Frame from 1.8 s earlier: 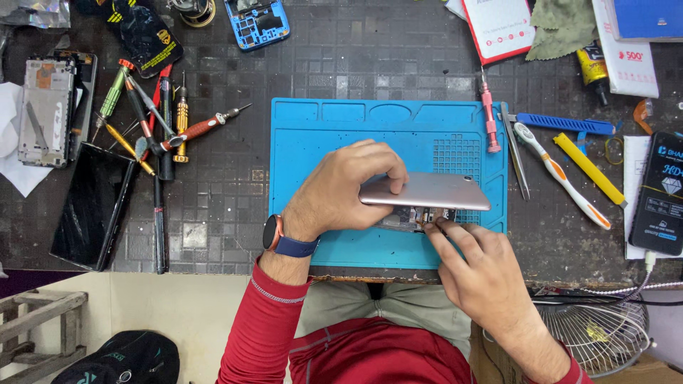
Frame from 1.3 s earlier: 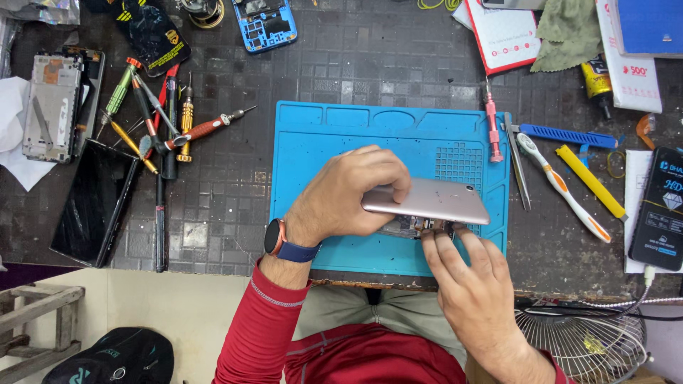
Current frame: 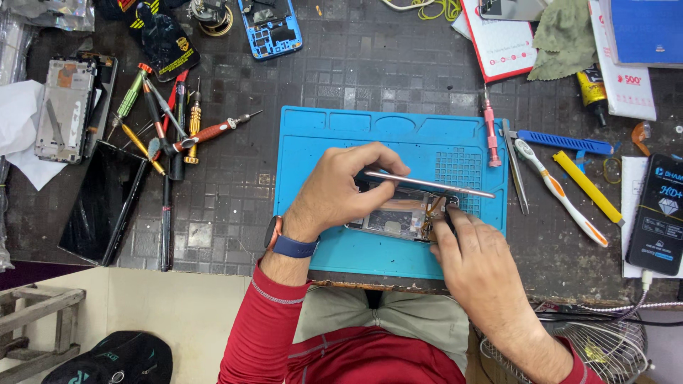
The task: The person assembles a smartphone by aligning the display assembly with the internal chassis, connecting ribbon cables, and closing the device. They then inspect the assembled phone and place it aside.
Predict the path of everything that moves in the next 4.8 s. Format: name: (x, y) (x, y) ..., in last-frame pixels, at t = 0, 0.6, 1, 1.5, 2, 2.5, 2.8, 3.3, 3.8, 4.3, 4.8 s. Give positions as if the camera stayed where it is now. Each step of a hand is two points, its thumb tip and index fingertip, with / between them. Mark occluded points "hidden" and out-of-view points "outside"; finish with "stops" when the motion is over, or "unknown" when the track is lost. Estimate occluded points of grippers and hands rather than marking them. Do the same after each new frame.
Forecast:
rose-gold smartphone with white front: (416, 203) (419, 191) (421, 189) (424, 185) (426, 178) (426, 175) (427, 172) (427, 174) stops
left hand: (390, 182)/(400, 170) (387, 166)/(397, 154) (385, 167)/(399, 155) (385, 172)/(401, 157) (391, 175)/(402, 158) (398, 187)/(402, 162) (397, 183)/(401, 164) (397, 187)/(401, 169) stops
right hand: (436, 250)/(443, 217) (455, 229)/(454, 204) (456, 218)/(460, 203) (472, 205)/(472, 194) (474, 191)/(478, 177) (470, 184)/(494, 170) (469, 180)/(493, 166) (469, 179)/(513, 170) (469, 179)/(498, 167) (468, 177)/(501, 166) (464, 171)/(487, 160)

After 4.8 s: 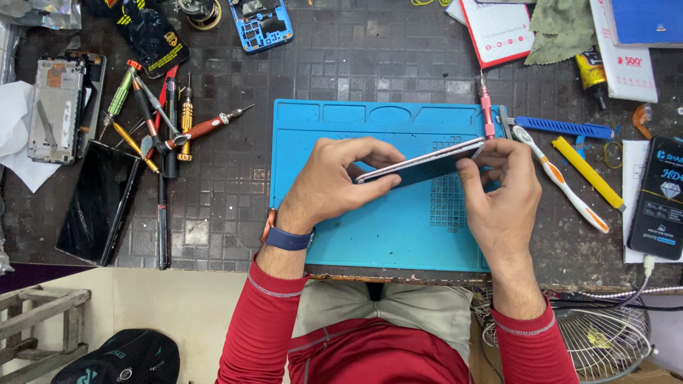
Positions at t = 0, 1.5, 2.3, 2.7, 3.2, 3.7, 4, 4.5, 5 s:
rose-gold smartphone with white front: (422, 166) (431, 176) (440, 177) (446, 168) (449, 172) (437, 180) (437, 184) (441, 186) (438, 156)
left hand: (396, 179)/(401, 158) (400, 173)/(405, 153) (404, 168)/(410, 151) (411, 170)/(416, 143) (421, 203)/(428, 149) (416, 187)/(417, 162) (415, 190)/(418, 168) (421, 183)/(425, 168) (404, 149)/(406, 138)
right hand: (463, 159)/(486, 147) (511, 161)/(492, 140) (509, 165)/(504, 140) (487, 182)/(496, 150) (490, 185)/(497, 155) (484, 181)/(498, 152) (484, 179)/(494, 157) (483, 181)/(495, 166) (465, 181)/(466, 160)

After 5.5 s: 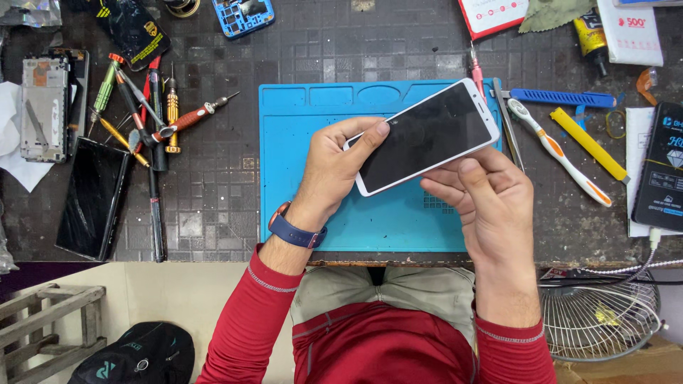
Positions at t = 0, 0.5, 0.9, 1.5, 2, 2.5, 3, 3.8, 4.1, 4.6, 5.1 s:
rose-gold smartphone with white front: (423, 138) (426, 138) (456, 153) (423, 194) (422, 194) (428, 197) (425, 193) (424, 190) (425, 190) (431, 189) (439, 186)
left hand: (383, 128)/(394, 127) (396, 136)/(395, 122) (417, 171)/(414, 158) (413, 194)/(416, 173) (413, 193)/(411, 177) (412, 195)/(412, 178) (412, 193)/(414, 173) (408, 185)/(410, 166) (408, 183)/(408, 166) (405, 181)/(405, 162) (394, 177)/(392, 158)
right hand: (467, 156)/(450, 143) (462, 152)/(453, 155) (486, 153)/(483, 144) (426, 197)/(441, 179) (432, 201)/(449, 198) (454, 210)/(468, 194) (453, 212)/(441, 187) (469, 211)/(479, 196) (471, 212)/(486, 197) (492, 214)/(502, 202) (474, 208)/(485, 193)

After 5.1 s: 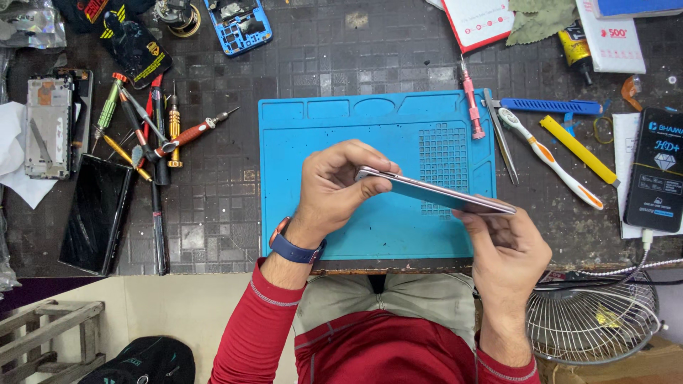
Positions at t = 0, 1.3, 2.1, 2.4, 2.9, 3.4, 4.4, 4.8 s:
rose-gold smartphone with white front: (434, 192) (423, 207) (434, 201) (441, 197) (438, 193) (438, 189) (414, 183) (418, 183)
left hand: (390, 185)/(386, 166) (404, 215)/(422, 185) (417, 207)/(414, 181) (420, 203)/(423, 192) (423, 198)/(425, 188) (426, 194)/(425, 184) (397, 187)/(392, 166) (397, 190)/(399, 174)
right hand: (469, 213)/(480, 197) (430, 218)/(462, 190) (482, 214)/(495, 211) (470, 202)/(495, 182) (458, 194)/(465, 189) (450, 196)/(458, 183) (441, 187)/(449, 180) (438, 187)/(446, 176)

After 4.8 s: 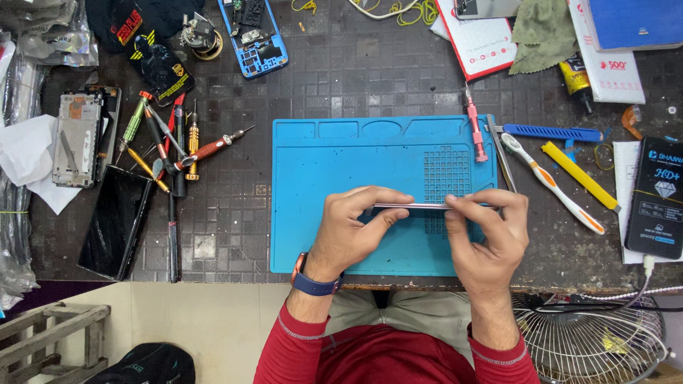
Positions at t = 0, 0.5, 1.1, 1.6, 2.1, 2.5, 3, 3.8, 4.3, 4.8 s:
rose-gold smartphone with white front: (425, 206) (424, 208) (445, 236) (436, 241) (436, 242) (442, 238) (443, 233) (432, 234) (422, 234) (413, 226)
left hand: (404, 212)/(407, 197) (406, 216)/(406, 197) (433, 257)/(430, 235) (428, 259)/(424, 238) (430, 258)/(425, 240) (432, 242)/(440, 220) (422, 248)/(414, 229) (412, 240)/(399, 228) (409, 240)/(380, 217) (400, 222)/(370, 187)
right hand: (444, 210)/(452, 200) (432, 214)/(446, 206) (436, 227)/(451, 210) (451, 259)/(467, 239) (448, 254)/(465, 248) (466, 251)/(489, 243) (501, 230)/(521, 217) (473, 228)/(496, 221) (458, 239)/(481, 218) (461, 236)/(467, 215)

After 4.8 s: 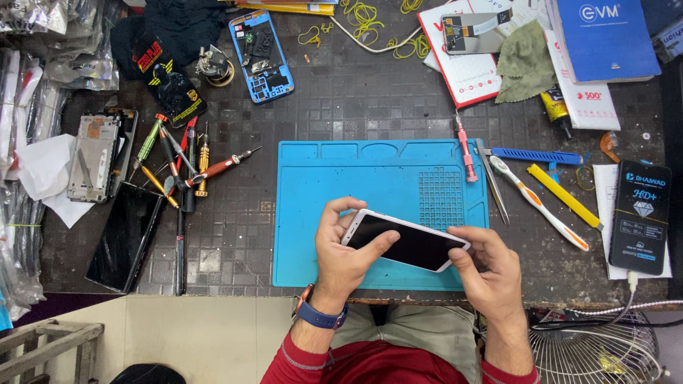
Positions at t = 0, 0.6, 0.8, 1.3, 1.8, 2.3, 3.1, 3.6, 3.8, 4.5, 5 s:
rose-gold smartphone with white front: (407, 241) (477, 192) (485, 188) (486, 183) (486, 185) (488, 185) (483, 184) (479, 186) (479, 184) (457, 193) (429, 194)
left hand: (393, 236)/(365, 204) (410, 379)/(384, 265) (430, 336)/(404, 240) (431, 286)/(405, 212) (436, 289)/(414, 224) (446, 326)/(435, 254) (465, 355)/(472, 279) (447, 231)/(435, 208) (398, 181)/(387, 178) (418, 209)/(418, 192) (408, 202)/(415, 181)
right hand: (452, 251)/(457, 231) (509, 231)/(511, 214) (518, 233)/(519, 212) (520, 231)/(522, 209) (519, 233)/(522, 210) (519, 233)/(523, 211) (517, 232)/(519, 210) (513, 231)/(519, 210) (511, 229)/(518, 209) (493, 230)/(491, 200) (486, 241)/(479, 203)

